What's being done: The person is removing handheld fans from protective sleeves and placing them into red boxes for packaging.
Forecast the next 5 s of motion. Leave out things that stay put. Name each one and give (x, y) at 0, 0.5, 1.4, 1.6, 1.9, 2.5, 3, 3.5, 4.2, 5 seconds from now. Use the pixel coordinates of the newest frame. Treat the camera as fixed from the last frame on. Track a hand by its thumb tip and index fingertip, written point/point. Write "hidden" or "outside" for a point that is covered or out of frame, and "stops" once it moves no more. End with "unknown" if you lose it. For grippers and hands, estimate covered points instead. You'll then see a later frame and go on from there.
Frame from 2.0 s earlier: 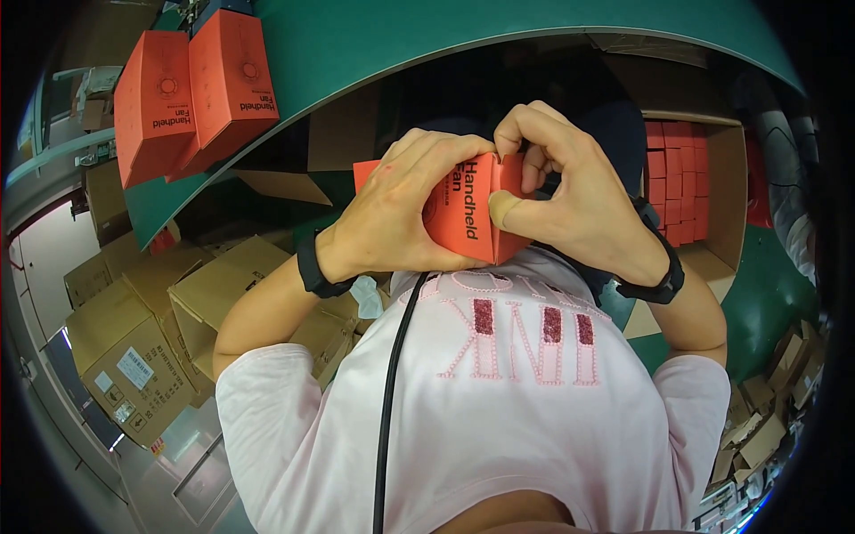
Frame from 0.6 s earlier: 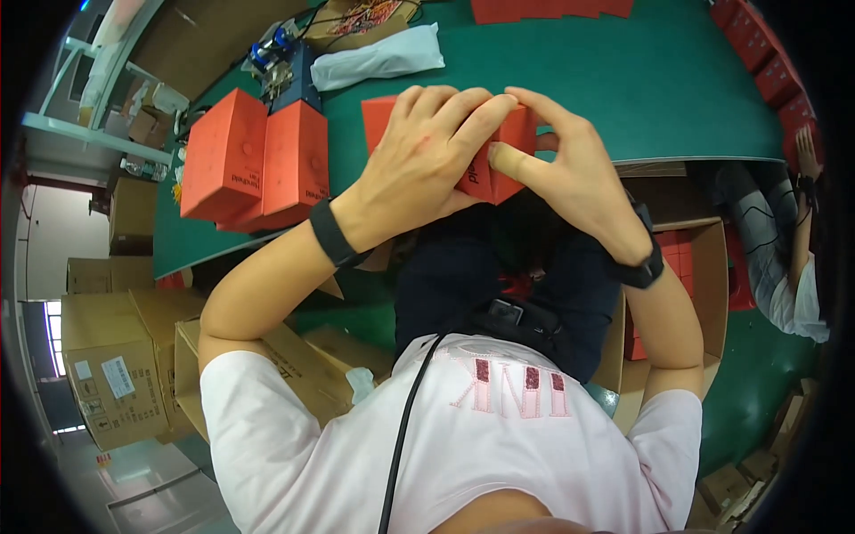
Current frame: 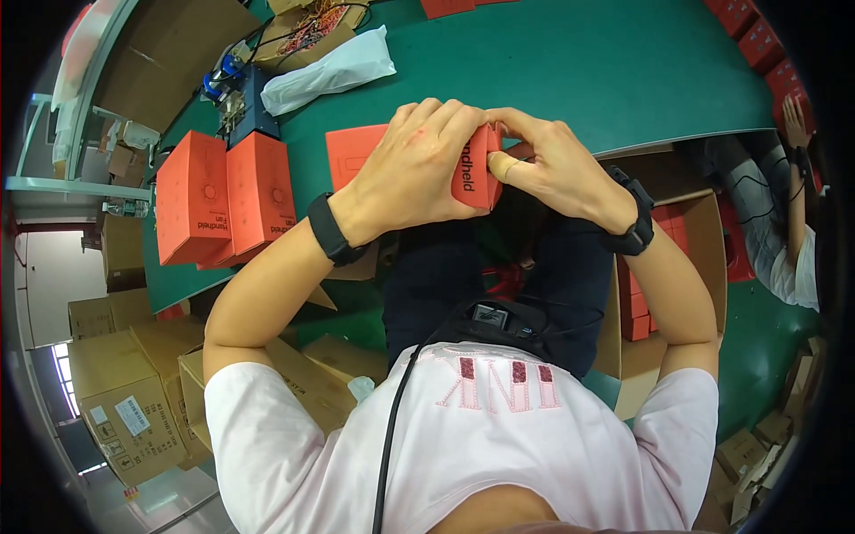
red Handheld Fan box: (417, 163) (422, 146) (422, 175) (414, 179) (414, 174) (408, 181) (408, 181) (406, 180) (360, 168) (343, 165)
left hand: (474, 200)/(488, 121) (453, 206)/(457, 110) (445, 226)/(476, 141) (439, 233)/(462, 146) (436, 229)/(453, 142) (432, 235)/(452, 151) (433, 238)/(457, 160) (431, 232)/(454, 147) (429, 193)/(403, 81) (400, 194)/(387, 101)
right hand: (497, 158)/(481, 126) (482, 138)/(484, 108) (480, 205)/(470, 153) (474, 210)/(470, 160) (470, 203)/(468, 153) (468, 188)/(466, 163) (460, 185)/(465, 177) (473, 181)/(483, 178) (501, 168)/(451, 135) (520, 88)/(510, 73)

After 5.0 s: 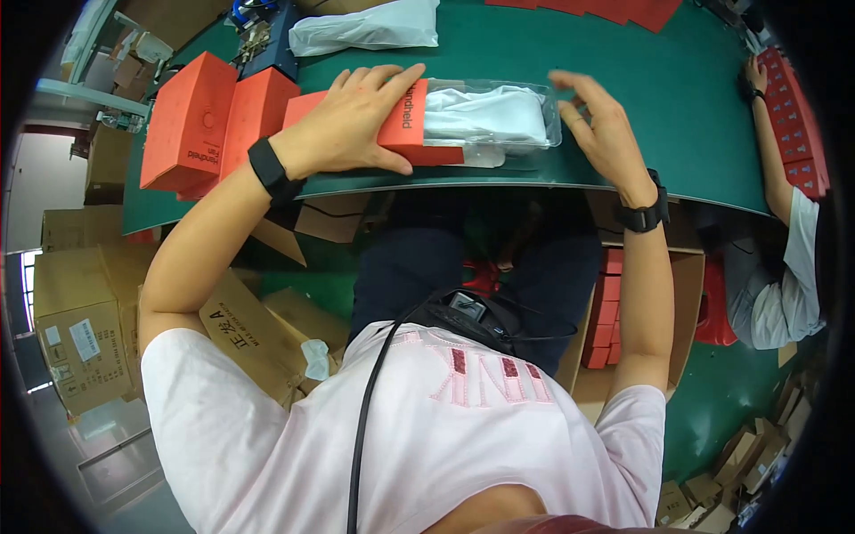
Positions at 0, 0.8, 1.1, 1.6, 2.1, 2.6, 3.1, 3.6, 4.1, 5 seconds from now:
red Handheld Fan box: (363, 123) (338, 135) (338, 135) (338, 135) (338, 135) (338, 135) (338, 135) (338, 135) (338, 135) (358, 126)
white protective sleeve: (486, 115) (448, 75) (408, 21) (515, 127) (478, 134) (484, 109) (492, 97) (563, 108) (664, 353) (493, 127)
gray handheld fan: hidden (441, 100) (398, 25) (521, 144) (513, 206) (509, 209) (540, 203) hidden hidden hidden
left hand: (409, 167)/(424, 70) (483, 121)/(439, 19) outside (450, 32)/(497, 63) (416, 55)/(459, 49) (383, 56)/(421, 44) (489, 71)/(494, 48) (583, 134)/(597, 110) (570, 312)/(617, 302) (399, 171)/(396, 81)
right hand: (562, 100)/(556, 83) (449, 64)/(454, 47) (581, 84)/(585, 62) (540, 198)/(536, 177) (524, 207)/(504, 214) (518, 258)/(503, 204) (547, 221)/(559, 160) (558, 227)/(594, 169) (580, 290)/(607, 246) (508, 124)/(473, 76)

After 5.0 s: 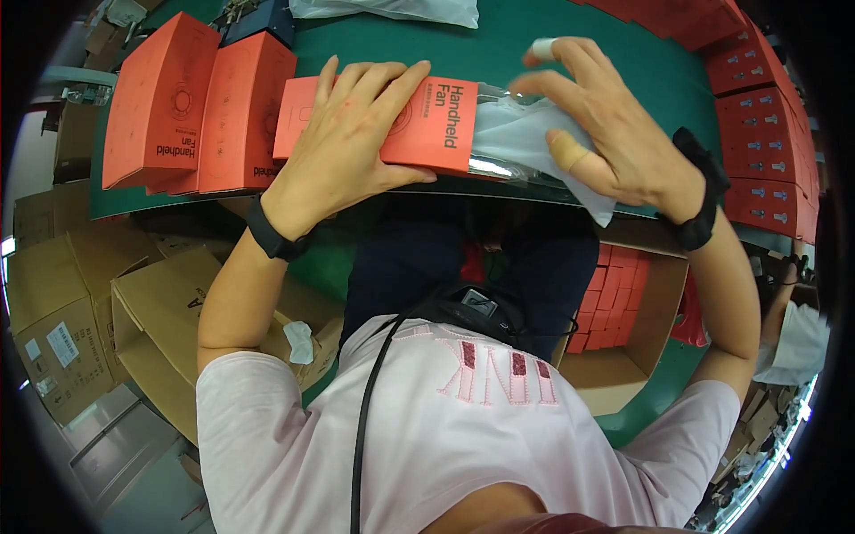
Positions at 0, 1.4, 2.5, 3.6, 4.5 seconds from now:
red Handheld Fan box: (381, 123) (605, 206) hidden (196, 28) hidden
red Handheld Fan box: (168, 104) (168, 104) (168, 104) (168, 104) outside
left hand: (415, 169)/(427, 65) (647, 157)/outside (438, 148)/(421, 88) (284, 288)/(226, 217) (300, 218)/(159, 192)
right hand: (558, 144)/(525, 78) (622, 117)/(643, 42) unknown

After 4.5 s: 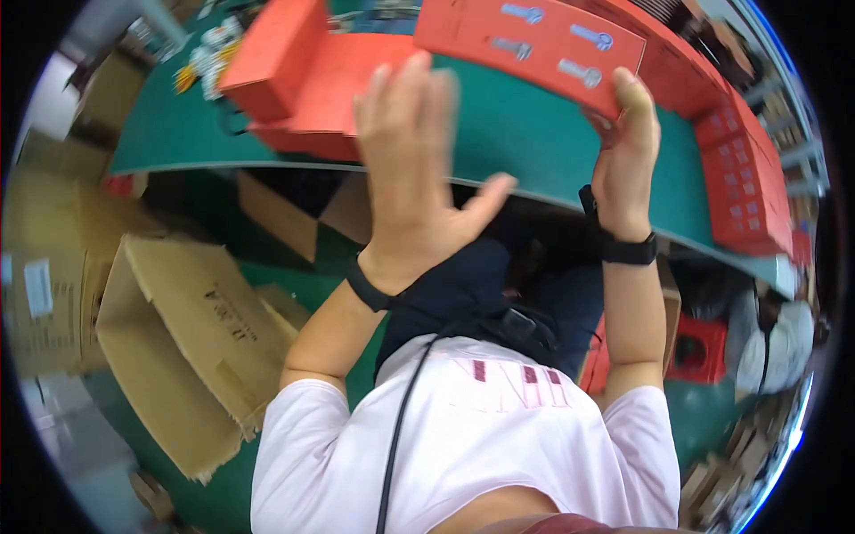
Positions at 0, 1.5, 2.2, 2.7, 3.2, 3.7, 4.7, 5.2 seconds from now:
red Handheld Fan box: (529, 43) (552, 173) (557, 159) (550, 150) (519, 120) (532, 120) (543, 120) (543, 120)
clear plastic tray: hidden hidden (610, 205) (605, 186) (612, 161) stops
white protective sleeve: hidden hidden hidden hidden (605, 158) (627, 133) (630, 149) (620, 145)
gray handheld fan: hidden hidden hidden hidden hidden hidden (637, 222) (632, 205)
clear plastic tray: hidden hidden (610, 205) (605, 186) (612, 161) stops
left hand: (484, 171)/(459, 74) (567, 208)/(618, 170) (560, 211)/(611, 148) (565, 205)/(615, 153) (583, 179)/(597, 111) (614, 168)/(619, 101) (605, 32)/(624, 50) (610, 94)/(617, 100)
right hand: (607, 81)/(594, 63) (614, 222)/(606, 192) (614, 231)/(609, 196) (593, 194)/(596, 167) (641, 156)/(639, 138) (637, 105)/(642, 93) (647, 215)/(622, 200) (637, 236)/(615, 214)

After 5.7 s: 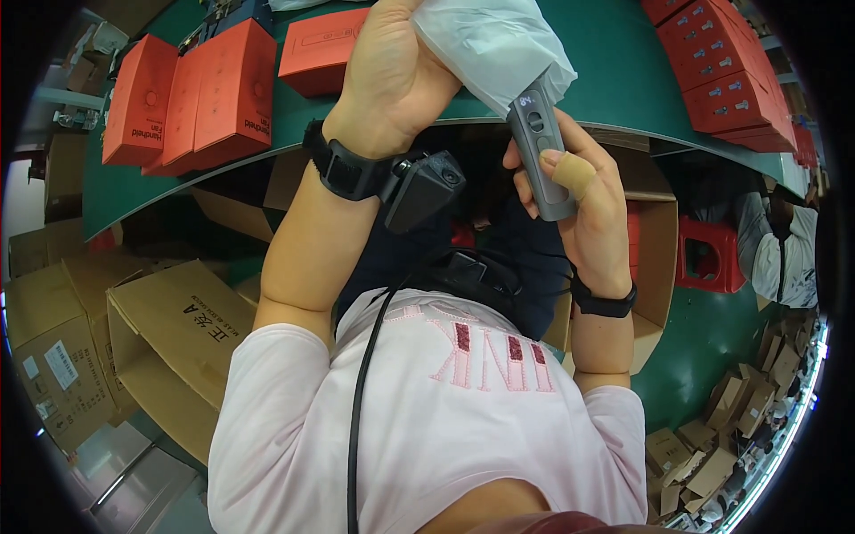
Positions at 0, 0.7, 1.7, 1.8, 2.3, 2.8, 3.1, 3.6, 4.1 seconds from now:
red Handheld Fan box: (341, 51) (341, 51) (341, 51) (341, 51) (365, 55) (367, 57) outside outside outside
clear plastic tray: (497, 54) (497, 54) (497, 54) (497, 54) (490, 47) (492, 55) outside outside hidden
white protective sleeve: (494, 47) (551, 45) (543, 44) (547, 41) (501, 46) (490, 51) outside hidden hidden
clear plastic tray: (497, 54) (497, 54) (497, 54) (497, 54) (490, 47) (492, 55) outside outside hidden
left hand: outside (594, 83)/(589, 62) (503, 47)/(499, 14) (504, 65)/(510, 54) (381, 101)/(394, 21) (388, 94)/(393, 16) (479, 67)/outside (551, 41)/outside (541, 18)/outside
right hand: (549, 158)/(516, 112) (584, 149)/(606, 106) (585, 70)/(558, 22) (583, 58)/(559, 16) (533, 58)/(491, 18) (511, 88)/(530, 18) (598, 51)/outside (559, 30)/outside outside

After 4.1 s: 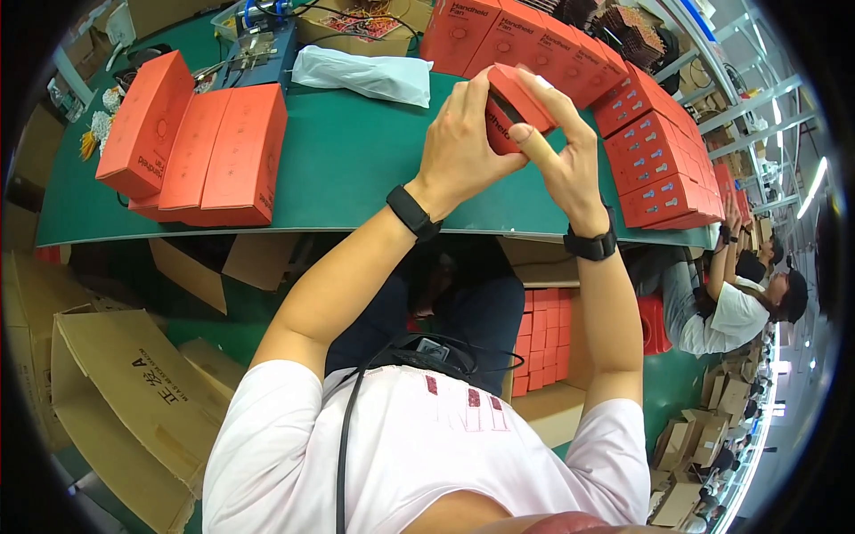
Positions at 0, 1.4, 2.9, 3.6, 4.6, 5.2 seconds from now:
red Handheld Fan box: (510, 109) (427, 28) hidden hidden hidden hidden
red Handheld Fan box: (144, 124) (144, 124) (479, 180) (444, 210) (423, 215) (420, 218)
left hand: (526, 151)/(498, 72) (156, 231)/(110, 222) (502, 228)/(539, 176) (442, 242)/(500, 198) (435, 257)/(482, 214) (434, 267)/(489, 217)
right hand: (513, 113)/(531, 64) (488, 103)/(482, 25) (546, 209)/(533, 194) (499, 231)/(487, 204) (470, 250)/(462, 219) (456, 256)/(457, 219)

